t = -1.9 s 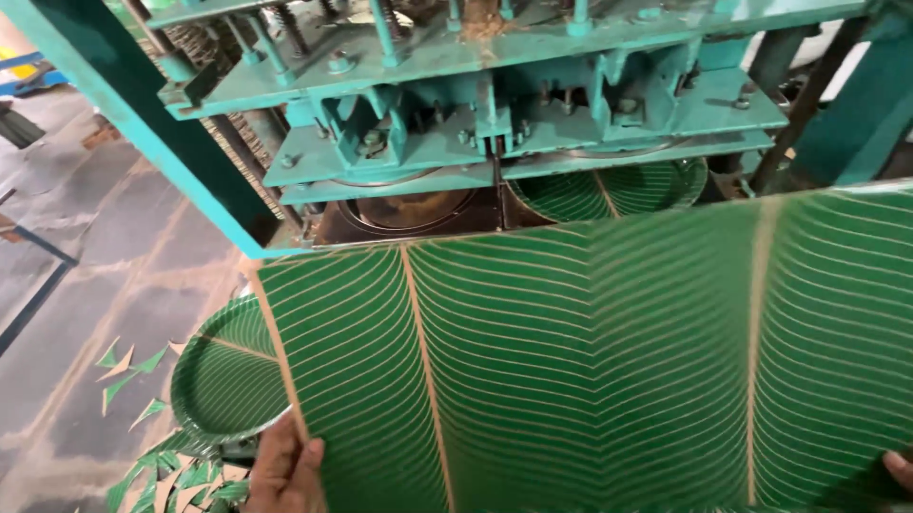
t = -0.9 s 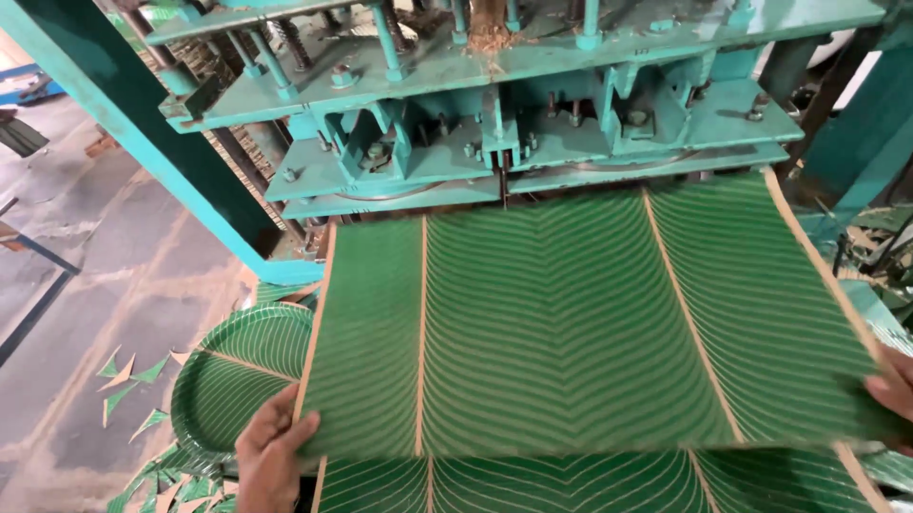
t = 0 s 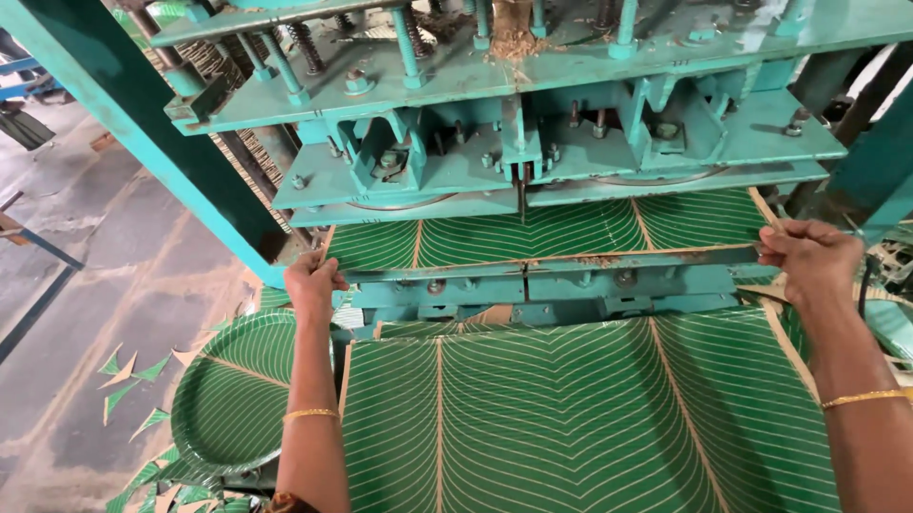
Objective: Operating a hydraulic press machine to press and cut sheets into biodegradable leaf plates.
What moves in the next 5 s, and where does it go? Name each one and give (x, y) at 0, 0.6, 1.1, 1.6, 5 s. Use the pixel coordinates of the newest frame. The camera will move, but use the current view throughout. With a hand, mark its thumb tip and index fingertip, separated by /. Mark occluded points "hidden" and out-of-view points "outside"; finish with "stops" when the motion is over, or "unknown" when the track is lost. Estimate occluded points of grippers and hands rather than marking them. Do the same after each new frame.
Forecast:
green leaf-print sheet: (542, 232) (538, 228) (529, 213) (529, 213) hidden
green leaf-print sheet: (571, 420) (571, 420) (571, 420) (571, 420) (636, 309)
left hand: (333, 258)/(332, 250) (327, 255)/(322, 245) (374, 384)/(353, 346) unknown
right hand: (768, 228)/(773, 227) (767, 221)/(772, 212) (875, 353)/(908, 329) (896, 406)/outside outside

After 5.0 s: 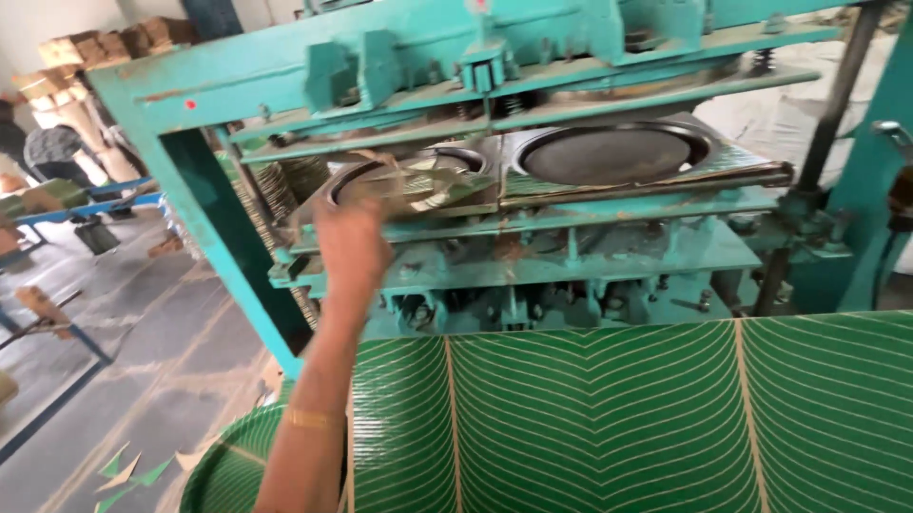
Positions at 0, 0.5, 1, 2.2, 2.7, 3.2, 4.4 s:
green leaf-print sheet: (599, 420) (637, 438) (659, 448) (547, 329) (480, 215) (513, 182) (432, 214)
brown and green sheet offcut: (421, 182) (575, 274) (729, 294) hidden hidden hidden hidden
left hand: (374, 234)/(381, 216) (582, 228)/(577, 222) (711, 207)/(706, 204) (282, 473)/(296, 437) (239, 264)/(251, 258) (289, 215)/(285, 214) (319, 308)/(259, 281)

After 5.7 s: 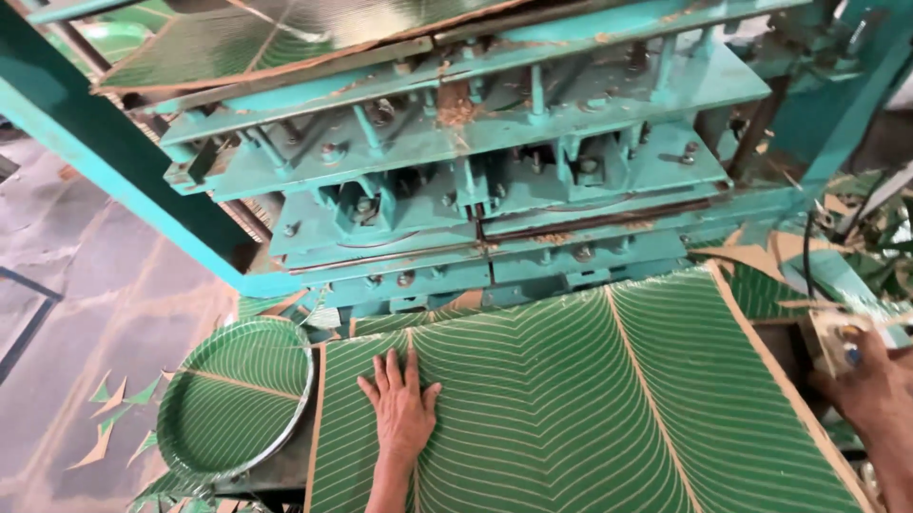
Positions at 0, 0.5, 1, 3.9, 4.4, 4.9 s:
green leaf-print sheet: (535, 406) (535, 406) (535, 406) (572, 389) (521, 354) (476, 324)
left hand: (437, 385)/(407, 350) (439, 385)/(410, 349) (436, 380)/(407, 345) outside/(289, 457) unknown

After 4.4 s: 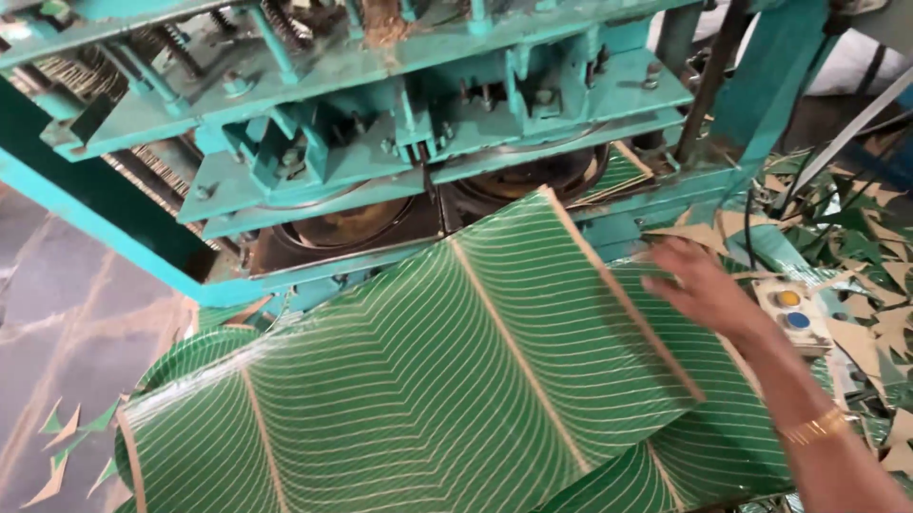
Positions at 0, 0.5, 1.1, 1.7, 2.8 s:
green leaf-print sheet: (496, 340) (449, 315) (463, 222) (463, 216) (430, 213)
right hand: (648, 288)/(632, 259) (708, 257)/(706, 271) (683, 177)/(677, 181) (663, 184)/(668, 180) (776, 336)/(810, 310)

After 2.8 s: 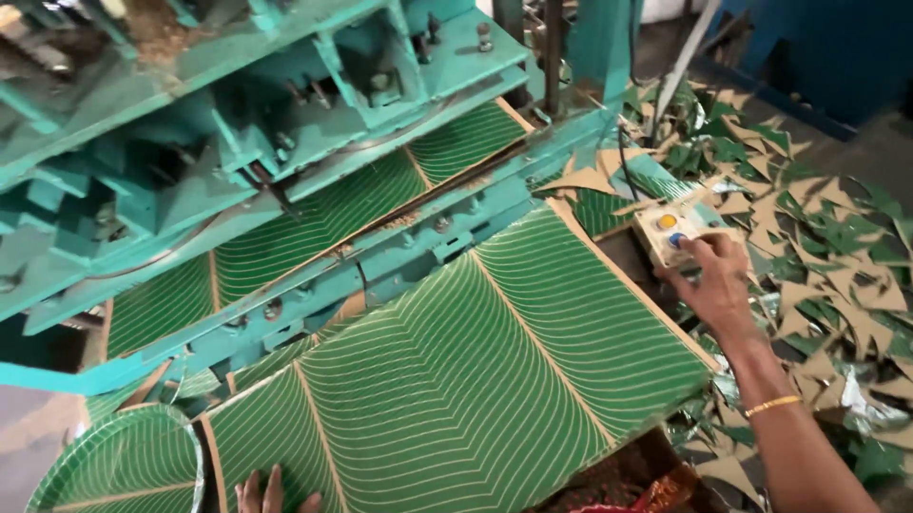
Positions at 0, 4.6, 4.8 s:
green leaf-print sheet: (442, 385) (20, 58) outside
left hand: (318, 488)/(275, 462) outside outside
right hand: (659, 271)/(680, 241) outside outside

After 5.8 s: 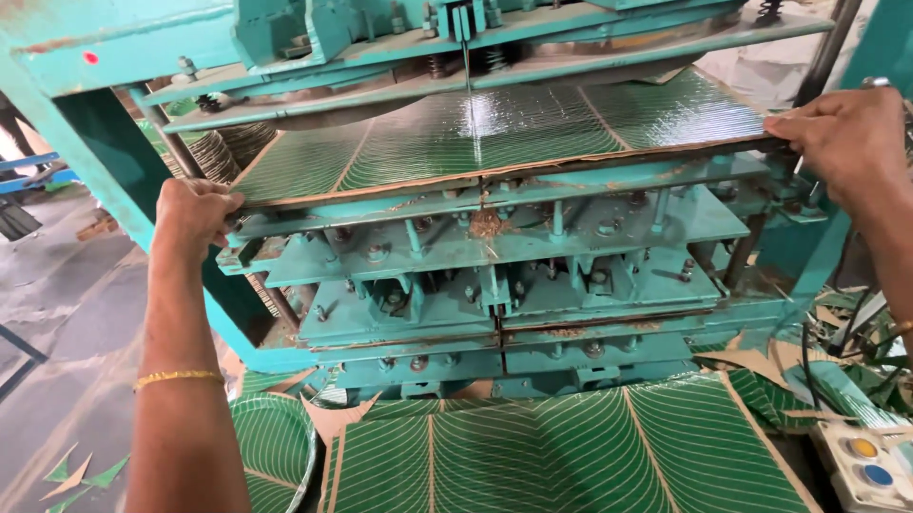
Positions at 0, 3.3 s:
left hand: (239, 198)/(228, 195) (466, 452)/(447, 424)
right hand: (774, 127)/(788, 131) outside

